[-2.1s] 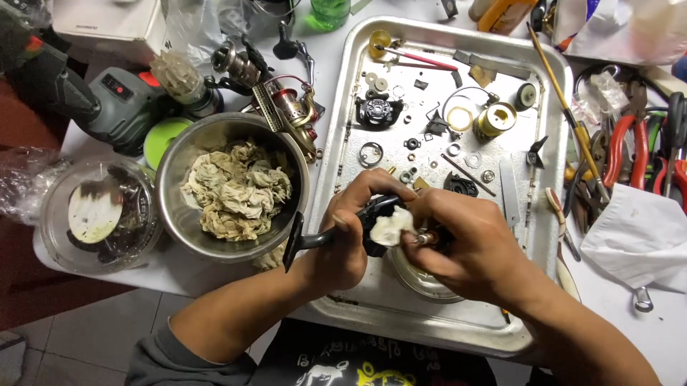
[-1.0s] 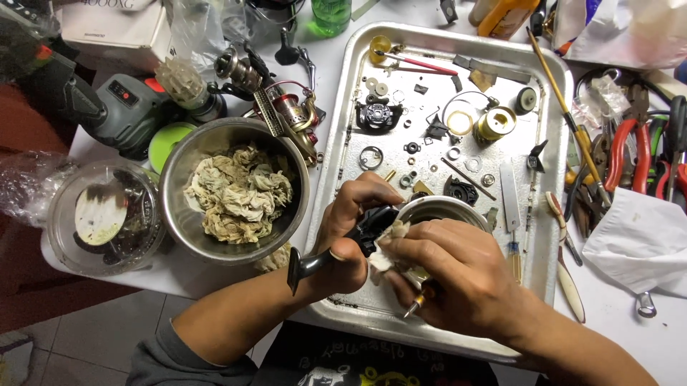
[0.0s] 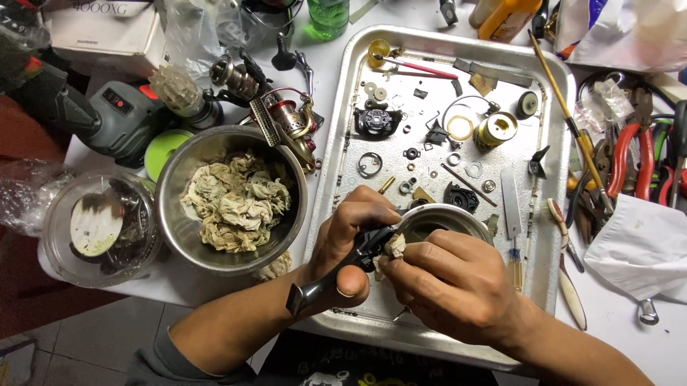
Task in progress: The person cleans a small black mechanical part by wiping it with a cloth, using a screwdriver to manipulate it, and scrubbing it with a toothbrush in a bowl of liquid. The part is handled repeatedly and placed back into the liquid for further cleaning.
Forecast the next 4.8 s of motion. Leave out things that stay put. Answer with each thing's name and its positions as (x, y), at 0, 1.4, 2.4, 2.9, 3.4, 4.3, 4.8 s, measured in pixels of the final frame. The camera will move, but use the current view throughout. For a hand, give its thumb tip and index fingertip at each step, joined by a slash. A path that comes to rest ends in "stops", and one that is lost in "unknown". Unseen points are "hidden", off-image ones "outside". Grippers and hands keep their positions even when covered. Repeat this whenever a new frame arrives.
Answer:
black fishing reel body: (367, 247) (369, 250) (368, 234) (366, 232) (365, 233) (366, 232) (369, 226)
crumpled white wiping cloth: (394, 248) (401, 251) (394, 268) (406, 246) (387, 255) (378, 289) (368, 283)
orange and black screwdriver: (403, 313) (410, 300) (437, 271) (455, 267) (410, 308) (428, 328) (419, 315)
left hand: (346, 288)/(391, 217) (320, 272)/(391, 228) (321, 204)/(389, 216) (317, 197)/(383, 217) (323, 195)/(377, 228) (321, 193)/(383, 232) (342, 190)/(384, 183)
right hand: (398, 278)/(386, 263) (403, 270)/(411, 265) (403, 264)/(399, 241) (416, 263)/(413, 239) (396, 274)/(391, 258) (394, 300)/(389, 296) (409, 324)/(402, 287)

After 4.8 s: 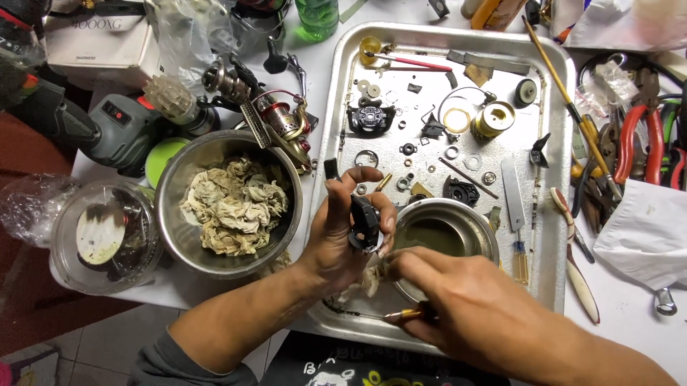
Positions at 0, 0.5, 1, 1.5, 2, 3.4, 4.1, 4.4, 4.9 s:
black fishing reel body: (363, 223) (365, 221) (371, 229) (375, 234) (372, 229) (377, 231) (369, 233) (365, 228) (364, 229)
crumpled white wiping cloth: (367, 281) (344, 306) stops
orange and black screwdriver: (419, 312) (401, 249) (391, 255) (393, 260) (449, 256) (453, 258) (398, 258) (397, 255) (405, 256)
left hand: (332, 188)/(377, 179) (330, 178)/(379, 180) (361, 180)/(385, 193) (370, 184)/(400, 200) (360, 177)/(387, 195) (379, 181)/(393, 202) (367, 179)/(390, 202) (357, 173)/(384, 195) (356, 174)/(381, 195)
right hand: (410, 321)/(401, 284) (426, 267)/(396, 235) (424, 269)/(399, 252) (427, 270)/(399, 255) (425, 267)/(403, 245) (423, 271)/(400, 255) (409, 268)/(385, 251) (409, 266)/(387, 248) (417, 268)/(388, 248)

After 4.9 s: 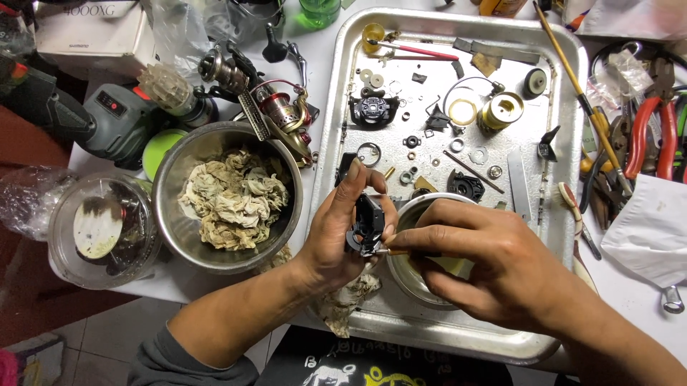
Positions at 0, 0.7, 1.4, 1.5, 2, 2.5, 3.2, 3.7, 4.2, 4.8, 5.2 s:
black fishing reel body: (365, 224) (374, 226) (371, 226) (379, 229) (400, 237) (414, 262) (402, 242) (409, 239) (405, 231) (410, 238) (412, 241)
orange and black screwdriver: (408, 253) (426, 258) (434, 253) (458, 244) (456, 254) (460, 267) (499, 233) (549, 227) (530, 267) (503, 242) (487, 209)
left hand: (357, 168)/(384, 189) (369, 171)/(390, 195) (359, 171)/(389, 195) (360, 173)/(394, 200) (385, 193)/(397, 257) (408, 341)/(444, 220) (395, 281)/(417, 209) (412, 279)/(412, 212) (415, 274)/(408, 200) (422, 276)/(416, 208) (417, 279)/(417, 214)
right hand: (420, 266)/(390, 245) (420, 268)/(393, 249) (421, 269)/(399, 250) (434, 273)/(421, 233) (437, 272)/(426, 250) (444, 289)/(433, 268) (496, 255)/(504, 218) (534, 249)/(520, 203) (500, 280)/(501, 243) (476, 261)/(472, 234) (476, 225)/(463, 215)

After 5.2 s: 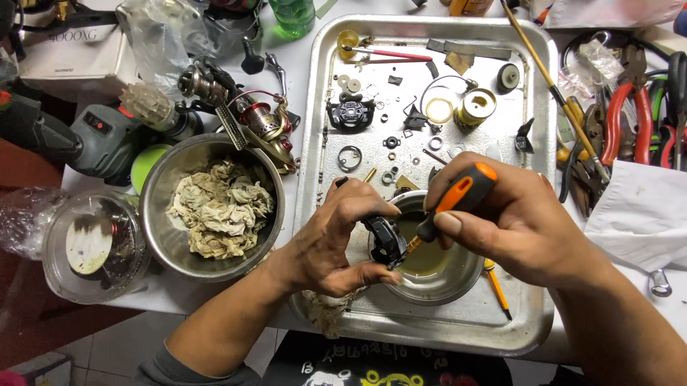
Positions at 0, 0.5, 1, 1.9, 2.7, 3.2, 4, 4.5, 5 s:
black fishing reel body: (385, 239) (386, 239) (379, 231) (373, 229) (362, 208) (360, 209) (368, 218) (369, 213) (377, 219)
orange and black screwdriver: (451, 204) (455, 201) (470, 264) (473, 267) (439, 287) (445, 280) (466, 253) (466, 244) (458, 240)
left hand: (392, 277)/(388, 213) (395, 279)/(387, 212) (391, 273)/(392, 205) (381, 269)/(383, 198) (383, 245)/(371, 179) (372, 244)/(376, 182) (376, 253)/(390, 192) (379, 246)/(392, 193) (389, 258)/(393, 192)
right hand: (440, 220)/(431, 211) (446, 218)/(435, 203) (441, 274)/(427, 252) (440, 277)/(429, 253) (416, 287)/(417, 256) (417, 281)/(420, 252) (439, 271)/(429, 238) (439, 262)/(434, 231) (429, 258)/(431, 229)

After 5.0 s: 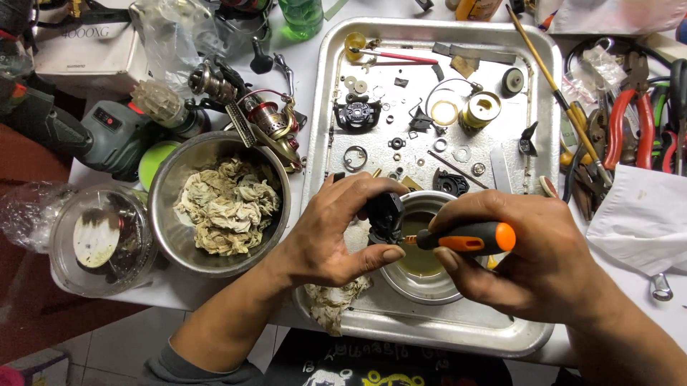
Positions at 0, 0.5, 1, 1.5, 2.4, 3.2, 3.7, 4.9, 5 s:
black fishing reel body: (384, 217) (387, 223) (386, 231) (381, 234) (376, 238) (372, 246) (345, 212) (325, 191) (325, 191)
orange and black screwdriver: (465, 238) (476, 238) (473, 240) (473, 241) (460, 225) (464, 235) (436, 262) (384, 303) (381, 318)
left hand: (397, 255)/(401, 190) (389, 263)/(415, 201) (391, 269)/(415, 207) (376, 271)/(407, 207) (360, 270)/(403, 213) (363, 286)/(398, 220) (343, 247)/(366, 180) (316, 223)/(345, 158) (318, 225)/(345, 158)
right hand: (437, 255)/(439, 226) (449, 255)/(446, 232) (447, 259)/(443, 235) (449, 259)/(440, 233) (455, 242)/(437, 222) (454, 251)/(439, 228) (429, 288)/(414, 256) (361, 328)/(363, 306) (355, 331)/(372, 318)

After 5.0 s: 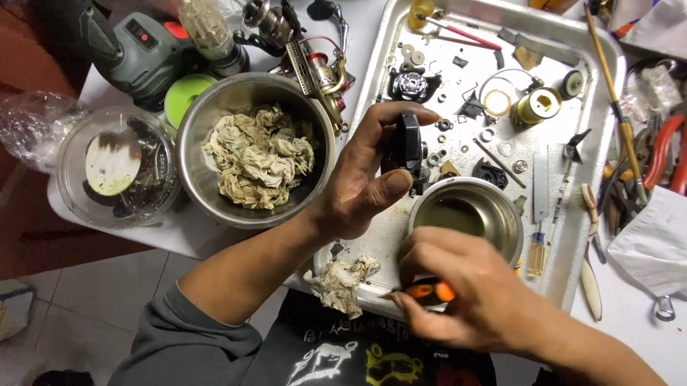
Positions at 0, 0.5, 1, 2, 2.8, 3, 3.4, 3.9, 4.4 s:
black fishing reel body: (406, 148) (414, 177) (423, 198) (440, 218) (439, 209) (439, 208) (440, 210) (446, 209) (459, 189)
crumpled white wiping cloth: (342, 282) (334, 274) (438, 256) (484, 244) (451, 233) (458, 264) (456, 267) (459, 258) (492, 211)
orange and black screwdriver: (425, 291) hidden hidden hidden hidden hidden hidden hidden (578, 212)
left hand: (402, 181)/(425, 118) (411, 218)/(430, 138) (421, 242)/(443, 164) (443, 266)/(462, 191) (449, 236)/(462, 192) (444, 235)/(453, 190) (444, 236)/(457, 192) (453, 236)/(460, 190) (461, 230)/(472, 144)
right hand: (397, 299)/(415, 289) (337, 323)/(330, 284) (458, 288)/(469, 261) (509, 257)/(517, 238) (477, 262)/(474, 242) (493, 282)/(496, 262) (490, 283)/(485, 262) (458, 283)/(492, 262) (520, 213)/(515, 199)

